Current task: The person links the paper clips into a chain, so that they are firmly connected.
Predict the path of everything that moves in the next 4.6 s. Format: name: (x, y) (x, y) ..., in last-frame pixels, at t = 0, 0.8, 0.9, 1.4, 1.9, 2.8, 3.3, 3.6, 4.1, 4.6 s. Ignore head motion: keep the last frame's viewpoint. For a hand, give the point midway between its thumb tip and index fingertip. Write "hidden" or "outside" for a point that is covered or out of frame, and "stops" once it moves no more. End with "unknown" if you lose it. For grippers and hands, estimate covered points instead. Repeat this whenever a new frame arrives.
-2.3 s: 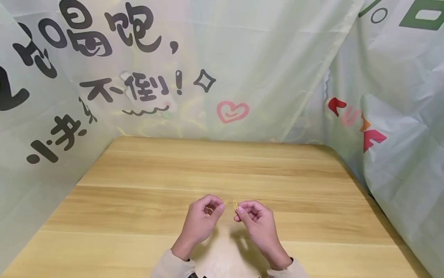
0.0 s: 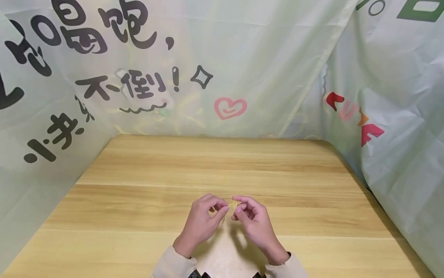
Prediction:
yellow paper clip chain: (226, 210) (226, 211) (226, 211) (225, 211) (225, 208) (217, 199) (215, 197) (216, 200) stops
yellow paper clip: (235, 205) (236, 205) (236, 204) (237, 204) (230, 197) hidden hidden hidden hidden hidden
left hand: (232, 209) (232, 210) (232, 210) (232, 211) (231, 208) (226, 203) (222, 203) (223, 205) stops
right hand: (238, 206) (239, 205) (239, 205) (244, 202) (235, 195) (220, 193) (231, 178) (233, 178) (226, 181) (230, 187)

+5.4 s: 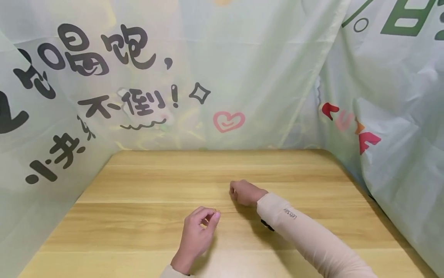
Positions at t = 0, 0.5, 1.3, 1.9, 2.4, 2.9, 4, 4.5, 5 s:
yellow paper clip: (231, 195) (231, 192) (227, 194) (224, 196) (221, 200) (220, 203) (220, 205) (219, 211) (220, 205)
right hand: (237, 198) (233, 190) (229, 193) (225, 196) (222, 201) (221, 203) (224, 206) (222, 209) (225, 204)

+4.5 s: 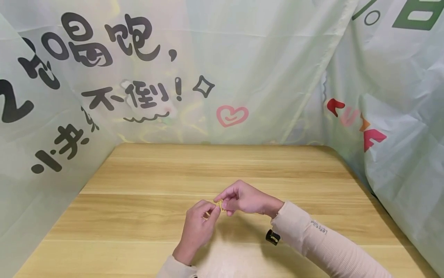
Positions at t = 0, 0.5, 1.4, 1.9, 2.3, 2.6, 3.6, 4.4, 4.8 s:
yellow paper clip: (221, 205) (223, 199) (222, 198) (222, 199) (222, 200) (222, 201) (221, 201) (227, 194) (224, 195)
right hand: (224, 204) (228, 199) (226, 198) (226, 200) (225, 201) (226, 202) (225, 202) (230, 195) (227, 193)

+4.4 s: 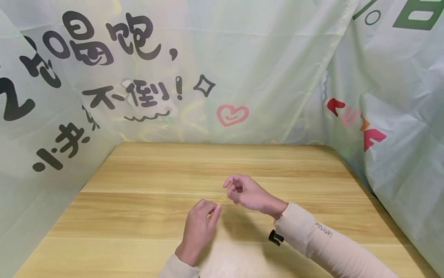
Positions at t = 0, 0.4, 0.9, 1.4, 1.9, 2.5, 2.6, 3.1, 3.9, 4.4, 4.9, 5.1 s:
yellow paper clip chain: (219, 204) (219, 204) (219, 204) (213, 213) (199, 198) (200, 198) (201, 198) (201, 197) (202, 198) (205, 199) stops
yellow paper clip: hidden hidden hidden hidden hidden (215, 208) (216, 208) (218, 206) (224, 199) (224, 194) (219, 194) (217, 194)
left hand: (224, 211) (224, 204) (225, 207) (216, 202) (202, 200) (203, 202) (204, 201) (205, 201) (206, 201) (210, 201) stops
right hand: (230, 194) (227, 192) (221, 196) (221, 193) (220, 198) (220, 207) (222, 206) (225, 208) (226, 199) (226, 195) (220, 195) (219, 195)

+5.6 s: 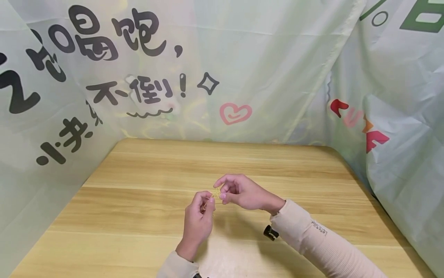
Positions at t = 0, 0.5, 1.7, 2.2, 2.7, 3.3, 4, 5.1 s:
yellow paper clip chain: (213, 197) (215, 200) (221, 199) (220, 193) (213, 193) (205, 199) (204, 201) (191, 196)
left hand: (217, 199) (220, 201) (228, 198) (227, 196) (216, 195) (210, 203) (209, 205) (195, 199)
right hand: (221, 194) (223, 191) (228, 192) (226, 192) (224, 197) (211, 211) (221, 210) (215, 205)

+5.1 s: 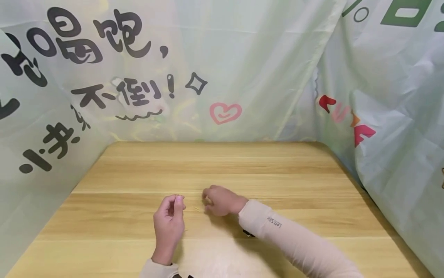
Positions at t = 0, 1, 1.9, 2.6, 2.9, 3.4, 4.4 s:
yellow paper clip chain: (180, 197) (206, 207) (191, 197) (192, 199) (196, 200) (202, 195) (216, 190)
pile of yellow paper clips: (207, 206) (221, 204) (233, 200) stops
yellow paper clip: hidden hidden hidden (237, 199) (236, 199) (234, 190) (229, 185)
left hand: (185, 200) (212, 212) (196, 200) (196, 201) (201, 201) (208, 198) (220, 193)
right hand: (207, 206) (222, 203) (238, 204) (243, 201) (242, 199) (235, 190) (231, 187)

